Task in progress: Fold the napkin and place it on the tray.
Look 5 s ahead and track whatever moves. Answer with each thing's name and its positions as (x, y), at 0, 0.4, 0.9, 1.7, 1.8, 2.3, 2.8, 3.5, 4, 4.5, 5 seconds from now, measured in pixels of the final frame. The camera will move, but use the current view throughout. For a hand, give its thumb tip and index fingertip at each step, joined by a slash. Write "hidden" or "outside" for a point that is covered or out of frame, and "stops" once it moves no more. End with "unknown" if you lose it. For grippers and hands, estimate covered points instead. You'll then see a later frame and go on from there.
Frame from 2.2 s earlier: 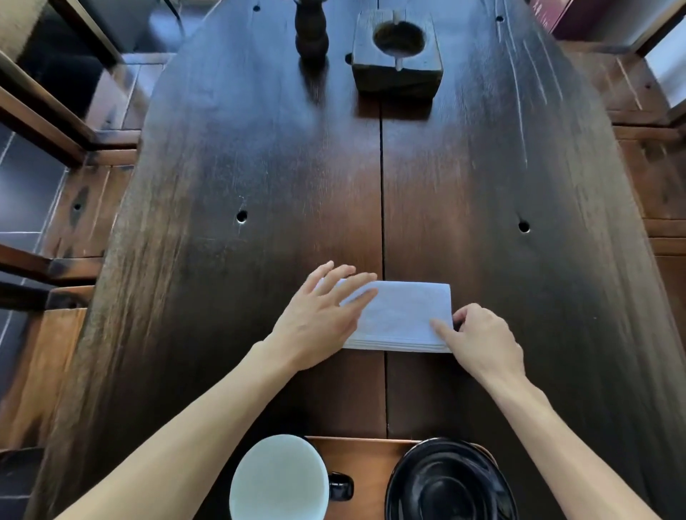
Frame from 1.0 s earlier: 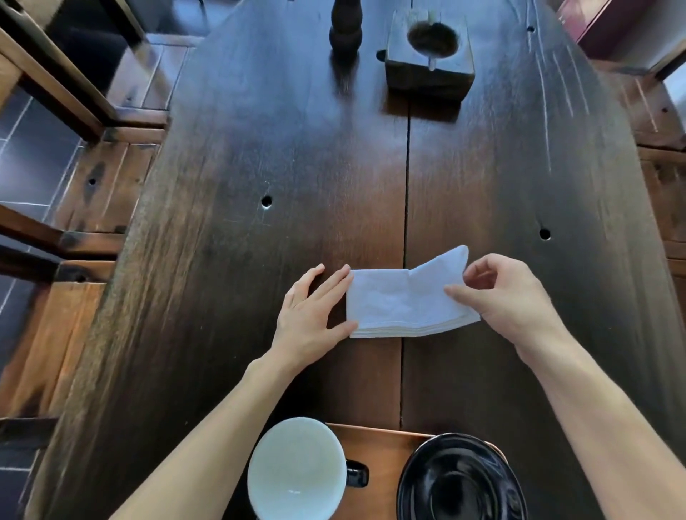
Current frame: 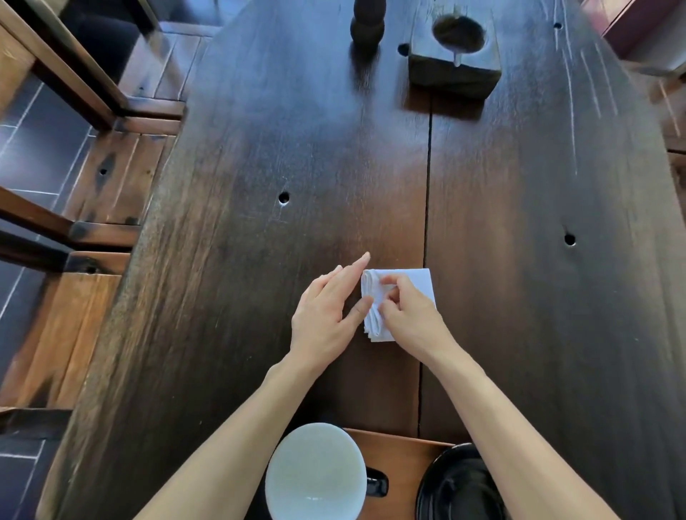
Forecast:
white napkin: (398, 305) (394, 305) (400, 304) (403, 304) (403, 304) (405, 311) (439, 357) outside outside outside outside
left hand: (368, 293)/(364, 258) (376, 313)/(367, 271) (375, 314)/(372, 267) (371, 299)/(359, 301) (372, 298)/(360, 303) (369, 299)/(367, 317) (394, 340)/(397, 353) outside outside outside outside
right hand: (388, 297)/(378, 277) (418, 305)/(410, 274) (420, 305)/(416, 270) (424, 297)/(445, 300) (424, 295)/(446, 301) (433, 306)/(440, 318) (475, 344)/(485, 366) outside outside outside outside

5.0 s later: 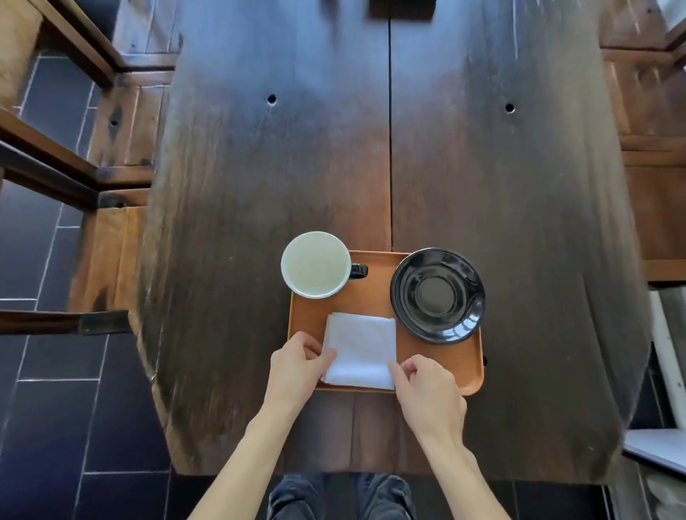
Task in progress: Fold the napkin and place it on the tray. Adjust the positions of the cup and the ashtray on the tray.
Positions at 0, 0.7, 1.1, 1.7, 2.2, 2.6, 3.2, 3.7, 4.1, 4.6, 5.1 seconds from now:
left hand: (334, 345)/(322, 347) (345, 359)/(347, 308) (346, 366)/(342, 318) (346, 365)/(346, 316) (279, 276)/(279, 279) (288, 257)/(300, 245) (289, 278)/(280, 307) (282, 272)/(278, 296) (281, 256)/(274, 282) (284, 270)/(282, 299) (282, 258)/(279, 284)
right hand: (397, 358)/(402, 377) (369, 372)/(389, 312) (384, 362)/(401, 309) (387, 359)/(391, 304) (361, 262)/(364, 278) (341, 269)/(351, 294) (333, 229)/(348, 242) (343, 242)/(356, 253) (349, 252)/(358, 267) (341, 241)/(353, 258) (345, 254)/(348, 267)

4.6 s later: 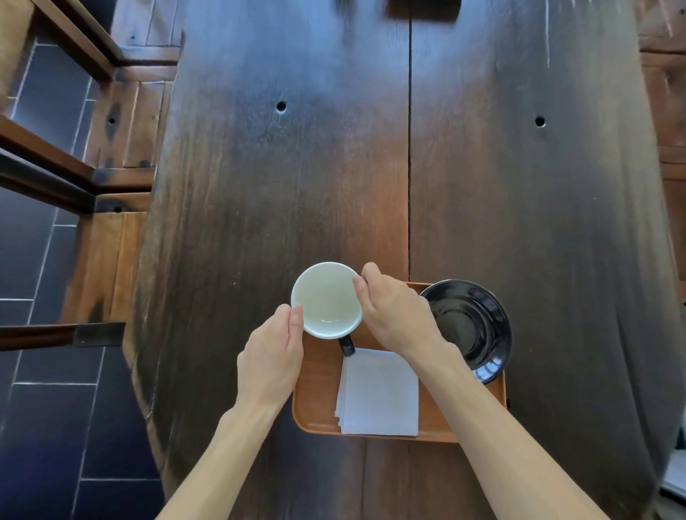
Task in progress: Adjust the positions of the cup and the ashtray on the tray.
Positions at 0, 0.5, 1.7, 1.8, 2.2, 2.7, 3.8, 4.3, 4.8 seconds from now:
left hand: (294, 306)/(291, 338) (292, 291)/(288, 320) (293, 290)/(290, 321) (289, 288)/(288, 323) (385, 320)/(375, 352) (425, 309)/(418, 321) (425, 297)/(416, 305) (421, 310)/(411, 320) (416, 313)/(411, 317)
right hand: (357, 275)/(370, 294) (361, 290)/(363, 303) (361, 284)/(369, 305) (364, 283)/(373, 309) (473, 298)/(477, 331) (515, 338)/(525, 374) (518, 351)/(520, 381) (520, 333)/(529, 372) (515, 344)/(520, 378)

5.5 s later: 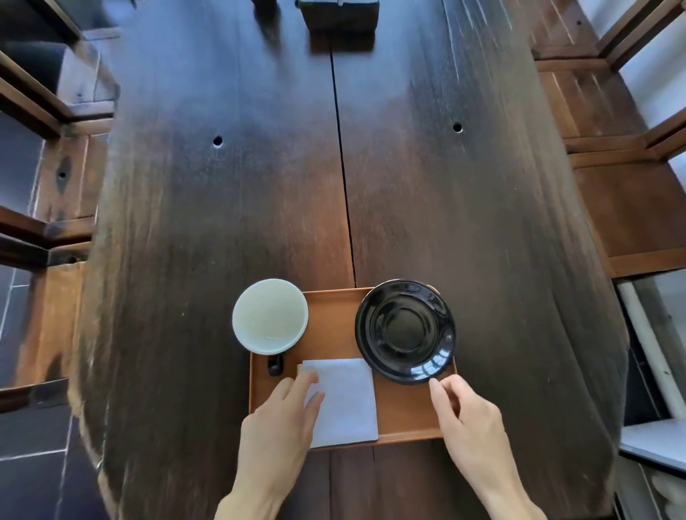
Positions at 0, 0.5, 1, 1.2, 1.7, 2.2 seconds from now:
left hand: (325, 394)/(322, 374) (315, 399)/(303, 351) (316, 408)/(310, 367) (320, 421)/(303, 373) (320, 413)/(301, 358) (304, 410)/(293, 369)
right hand: (432, 384)/(437, 411) (350, 411)/(349, 358) (353, 416)/(352, 370) (337, 417)/(344, 363) (356, 418)/(365, 358) (364, 421)/(362, 364)

